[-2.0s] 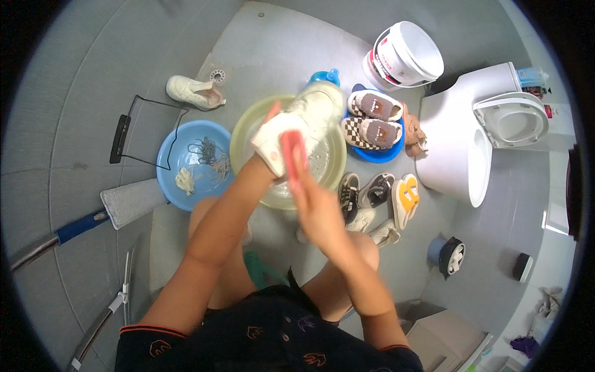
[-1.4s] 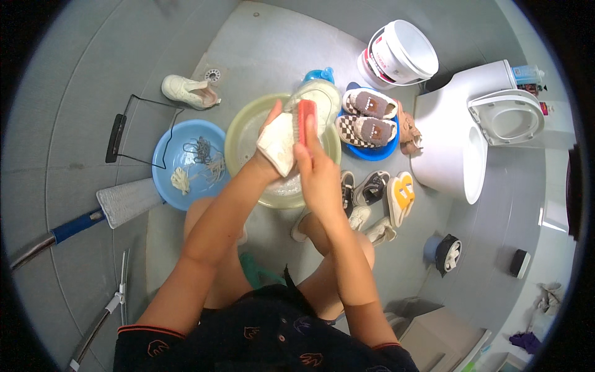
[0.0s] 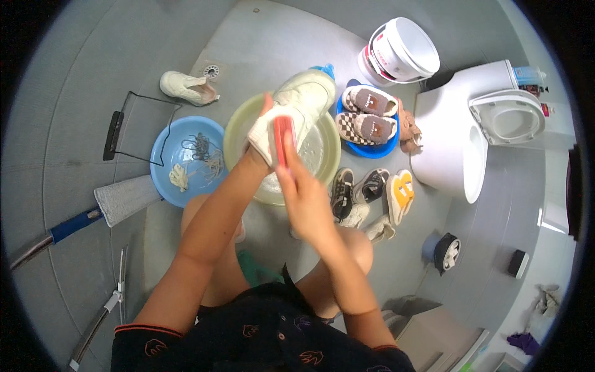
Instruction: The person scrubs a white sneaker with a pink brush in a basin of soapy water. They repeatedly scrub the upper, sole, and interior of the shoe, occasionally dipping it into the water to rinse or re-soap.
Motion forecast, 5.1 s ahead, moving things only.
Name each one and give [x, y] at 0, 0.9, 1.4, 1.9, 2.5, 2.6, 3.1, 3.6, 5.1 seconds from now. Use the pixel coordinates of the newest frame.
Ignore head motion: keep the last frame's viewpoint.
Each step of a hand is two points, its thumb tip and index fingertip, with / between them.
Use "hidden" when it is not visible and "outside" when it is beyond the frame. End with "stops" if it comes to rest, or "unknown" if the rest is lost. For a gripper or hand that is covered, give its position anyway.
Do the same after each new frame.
white sneaker with pale stripes: [297, 108] [293, 124] [285, 123] [285, 120] [304, 141] [303, 141] [305, 139] [293, 143] [273, 164]
pink scrubbing brush: [284, 141] [300, 126] [355, 139] [372, 141] [337, 116] [338, 116] [351, 121] [338, 125] [293, 143]
left hand: [262, 94]/[306, 99] [282, 97]/[322, 104] [327, 120]/[332, 124] [321, 143]/[308, 152] [314, 180]/[302, 178] [311, 181]/[299, 178] [309, 128]/[289, 103] [295, 113]/[285, 119] [270, 153]/[263, 153]
right hand: [281, 167]/[290, 132] [297, 156]/[307, 122] [344, 159]/[360, 133] [352, 160]/[364, 149] [323, 136]/[341, 128] [328, 139]/[341, 129] [332, 139]/[342, 134] [321, 140]/[330, 137] [286, 156]/[292, 151]

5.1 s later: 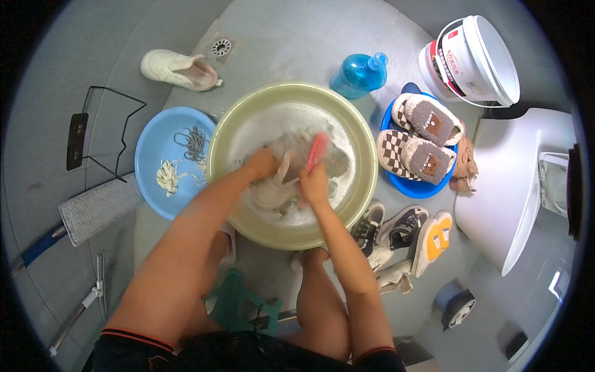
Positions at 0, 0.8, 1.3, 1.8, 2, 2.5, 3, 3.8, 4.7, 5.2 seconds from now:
white sneaker with pale stripes: [286, 175] [289, 153] [273, 168] [284, 178] [287, 179] [286, 192] [287, 182] [273, 175] [280, 175] [270, 176]
pink scrubbing brush: [316, 153] [334, 158] [339, 161] [341, 138] [343, 140] [362, 146] [356, 155] [310, 148] [316, 144] [316, 160]
left hand: [283, 162]/[276, 158] [282, 163]/[282, 133] [268, 151]/[275, 151] [280, 161]/[294, 170] [286, 169]/[298, 180] [285, 165]/[281, 170] [289, 161]/[283, 167] [278, 157]/[289, 150] [291, 158]/[298, 146] [287, 162]/[292, 145]
right hand: [304, 171]/[312, 164] [320, 172]/[335, 151] [319, 173]/[339, 163] [328, 152]/[337, 158] [331, 152]/[340, 162] [343, 158]/[350, 162] [345, 167]/[356, 160] [312, 177]/[310, 152] [314, 172]/[315, 145] [318, 186]/[324, 158]

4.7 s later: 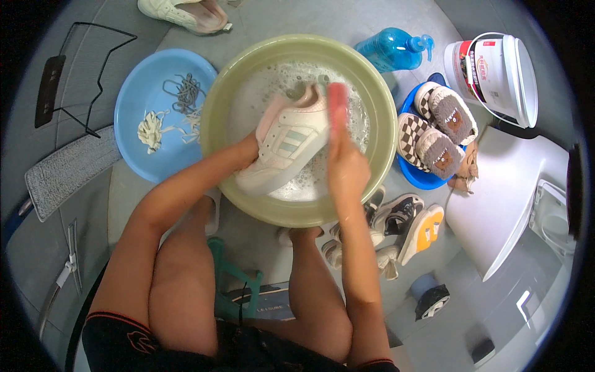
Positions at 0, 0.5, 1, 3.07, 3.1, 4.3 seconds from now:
white sneaker with pale stripes: [286, 139] [277, 140] [301, 136] [312, 151] [312, 151] [321, 145]
pink scrubbing brush: [337, 112] [337, 130] [359, 123] [402, 83] [402, 82] [371, 170]
left hand: [302, 121]/[311, 110] [299, 126]/[307, 107] [287, 127]/[309, 108] [437, 39]/[431, 33] [437, 40]/[429, 34] [317, 139]/[308, 113]
right hand: [328, 142]/[337, 112] [335, 159]/[347, 130] [367, 147]/[365, 126] [402, 82]/[397, 69] [402, 81]/[396, 68] [366, 176]/[360, 166]

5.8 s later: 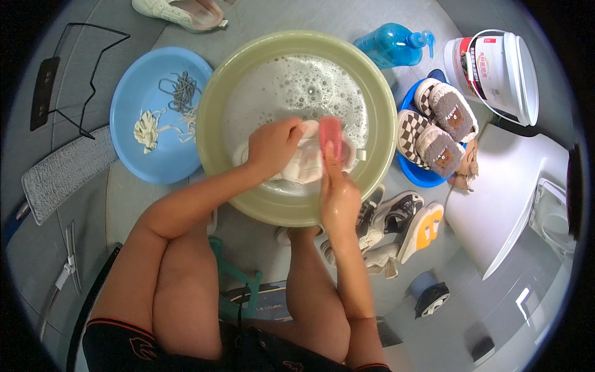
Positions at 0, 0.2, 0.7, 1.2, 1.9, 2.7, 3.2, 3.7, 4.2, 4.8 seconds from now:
white sneaker with pale stripes: [297, 156] [291, 151] [290, 150] [280, 149] [282, 154] [290, 153] [290, 165] [290, 160] [321, 156] [319, 128]
pink scrubbing brush: [331, 141] [333, 145] [331, 138] [314, 127] [333, 159] [341, 145] [364, 130] [363, 120] [345, 82] [291, 94]
left hand: [302, 129]/[296, 130] [294, 125]/[290, 126] [289, 123]/[286, 126] [283, 121]/[278, 125] [287, 128]/[283, 130] [291, 125]/[287, 127] [295, 134]/[287, 135] [282, 134]/[277, 135] [298, 106]/[301, 91] [282, 119]/[279, 99]
right hand: [325, 172]/[330, 143] [330, 174]/[332, 145] [328, 173]/[328, 140] [320, 162]/[314, 131] [339, 197]/[331, 164] [345, 181]/[340, 149] [357, 161]/[369, 134] [340, 142]/[382, 123] [333, 125]/[370, 72] [305, 134]/[319, 75]

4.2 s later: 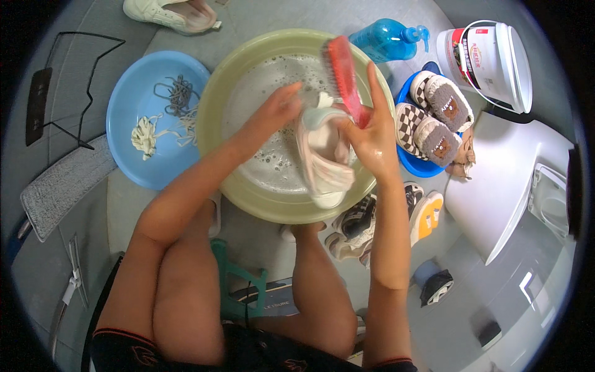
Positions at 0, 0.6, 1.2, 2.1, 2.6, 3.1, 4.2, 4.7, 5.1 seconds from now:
white sneaker with pale stripes: [325, 153] [320, 125] [305, 131] [314, 141] [314, 149] [319, 146] [320, 142] [308, 132] [306, 136]
pink scrubbing brush: [345, 80] [291, 93] [296, 91] [287, 156] [282, 132] [293, 120] [290, 122] [276, 149] [278, 155]
left hand: [299, 105]/[300, 90] [283, 119]/[277, 98] [300, 146]/[291, 110] [271, 108]/[284, 114] [260, 109]/[272, 117] [267, 107]/[270, 113] [266, 106]/[273, 112] [262, 99]/[275, 107] [258, 102]/[270, 109]
right hand: [335, 122]/[368, 69] [306, 132]/[318, 74] [303, 130]/[321, 85] [281, 181]/[296, 151] [279, 156]/[293, 127] [287, 152]/[299, 121] [283, 154]/[295, 121] [279, 171]/[288, 137] [282, 174]/[291, 140]

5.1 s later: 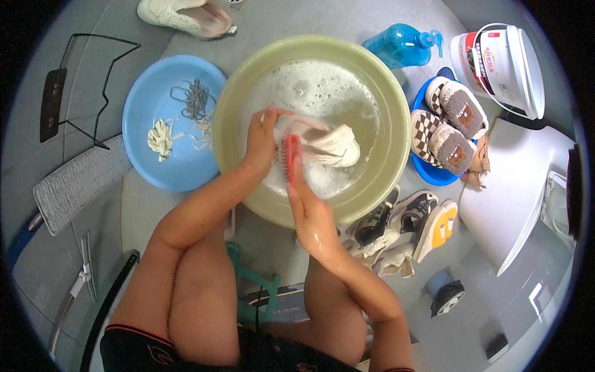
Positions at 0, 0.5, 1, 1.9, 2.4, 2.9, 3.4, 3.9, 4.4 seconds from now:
white sneaker with pale stripes: [321, 142] [329, 143] [322, 134] [321, 138] [326, 140] [335, 138] [337, 149] [333, 151] [322, 149]
pink scrubbing brush: [292, 161] [296, 129] [293, 141] [335, 119] [304, 122] [322, 126] [316, 136] [323, 141] [338, 134]
left hand: [274, 107]/[286, 114] [274, 111]/[289, 119] [267, 110]/[283, 117] [278, 112]/[295, 120] [272, 112]/[289, 122] [310, 120]/[309, 114] [306, 156]/[303, 126] [305, 146]/[305, 123] [296, 143]/[298, 132]
right hand: [296, 179]/[305, 145] [292, 163]/[303, 129] [292, 168]/[296, 137] [327, 143]/[336, 116] [304, 151]/[306, 120] [320, 148]/[328, 123] [312, 162]/[317, 135] [331, 168]/[330, 138] [337, 163]/[334, 134]

